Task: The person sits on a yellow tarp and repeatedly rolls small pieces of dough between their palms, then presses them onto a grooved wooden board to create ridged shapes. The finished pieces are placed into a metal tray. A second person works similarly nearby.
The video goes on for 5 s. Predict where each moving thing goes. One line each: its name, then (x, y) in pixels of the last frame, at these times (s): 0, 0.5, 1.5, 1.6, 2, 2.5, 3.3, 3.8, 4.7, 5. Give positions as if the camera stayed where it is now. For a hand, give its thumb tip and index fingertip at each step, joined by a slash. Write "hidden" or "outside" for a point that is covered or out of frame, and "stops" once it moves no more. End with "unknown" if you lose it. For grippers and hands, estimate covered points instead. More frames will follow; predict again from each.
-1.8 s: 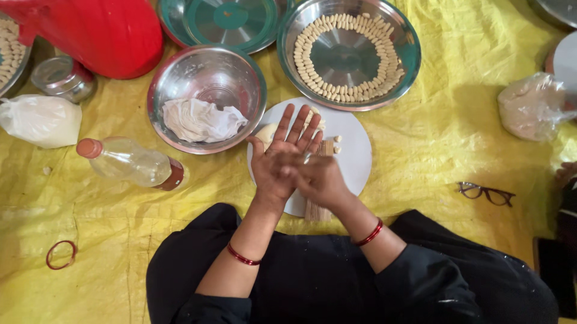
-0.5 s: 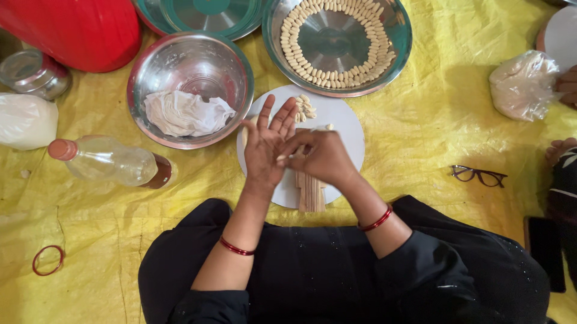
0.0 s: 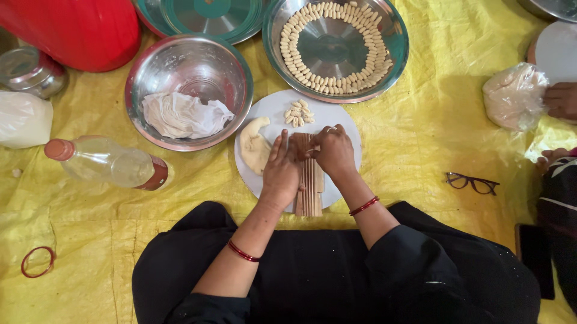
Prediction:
small dough piece: (299, 146) (313, 135) hidden hidden hidden hidden hidden hidden hidden hidden
small dough piece: (328, 133) (328, 133) (328, 133) (328, 133) (330, 133) hidden hidden hidden (309, 154) (308, 154)
left hand: (302, 189)/(296, 159) (292, 173)/(291, 168) (295, 176)/(295, 182) (294, 175)/(294, 179) (308, 154)/(299, 133) (259, 131)/(298, 108) (270, 130)/(308, 121) (269, 132)/(296, 137) (304, 143)/(307, 139) (303, 175)/(295, 153)
right hand: (308, 157)/(311, 150) (308, 139)/(314, 126) (326, 128)/(319, 125) (330, 140)/(321, 129) (329, 138)/(330, 133) (264, 177)/(260, 136) (254, 196)/(246, 144) (284, 177)/(267, 127) (311, 139)/(312, 132) (308, 160)/(311, 150)

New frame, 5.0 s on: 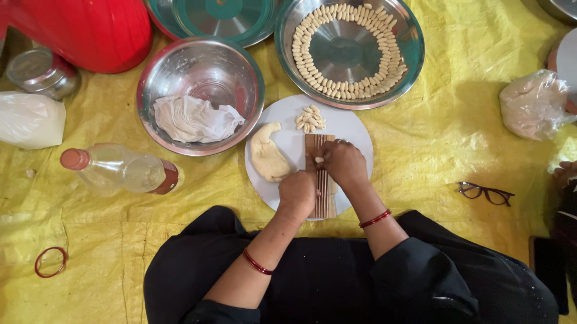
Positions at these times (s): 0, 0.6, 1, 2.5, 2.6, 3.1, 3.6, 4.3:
left hand: (314, 180)/(306, 157) (310, 182)/(303, 154) (310, 186)/(304, 157) (323, 153)/(335, 136) (300, 147)/(338, 137) (280, 144)/(320, 126) (292, 151)/(312, 175) (298, 138)/(311, 136)
right hand: (319, 165)/(323, 155) (317, 164)/(323, 143) (319, 151)/(324, 131) (290, 181)/(279, 140) (275, 190)/(264, 142) (263, 212)/(261, 150) (266, 218)/(254, 159) (315, 162)/(315, 154)

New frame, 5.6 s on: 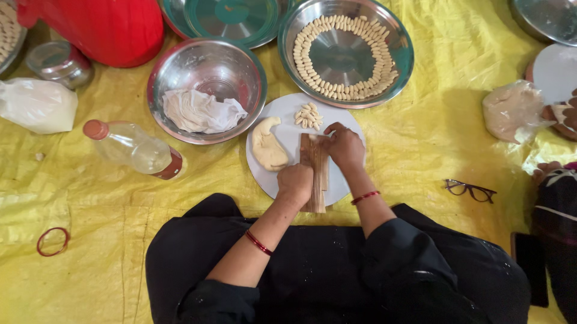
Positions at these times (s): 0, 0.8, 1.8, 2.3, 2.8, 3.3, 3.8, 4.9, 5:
small clear plastic film: (322, 136) hidden hidden hidden hidden (303, 122) (296, 119) (290, 110) (291, 111)
left hand: (301, 174)/(299, 152) (273, 248)/(268, 233) outside (302, 317)/(294, 318) (322, 190)/(309, 185) (297, 119)/(297, 123) (290, 110)/(294, 114) (282, 103)/(288, 107) (282, 103)/(289, 107)
right hand: (319, 139)/(329, 134) (326, 210)/(332, 207) (341, 269)/(345, 262) outside/(315, 323) (350, 220)/(343, 200) (313, 130)/(306, 115) (310, 129)/(306, 126) (331, 78)/(332, 77) (331, 79)/(332, 78)

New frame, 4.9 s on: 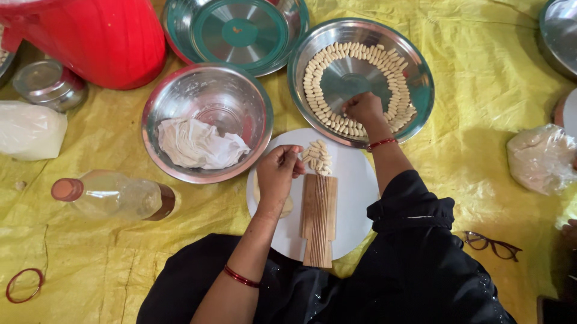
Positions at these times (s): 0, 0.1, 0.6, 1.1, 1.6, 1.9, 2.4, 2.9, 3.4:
ridged dough piece: hidden hidden hidden (324, 143) (357, 108) (352, 113) (351, 115) hidden hidden
right hand: (346, 111)/(347, 110) (346, 112)/(346, 111) (338, 125)/(338, 122) (328, 145)/(323, 140) (360, 111)/(364, 106) (356, 115)/(360, 111) (350, 115)/(353, 107) (345, 117)/(342, 115) (417, 132)/(433, 120)

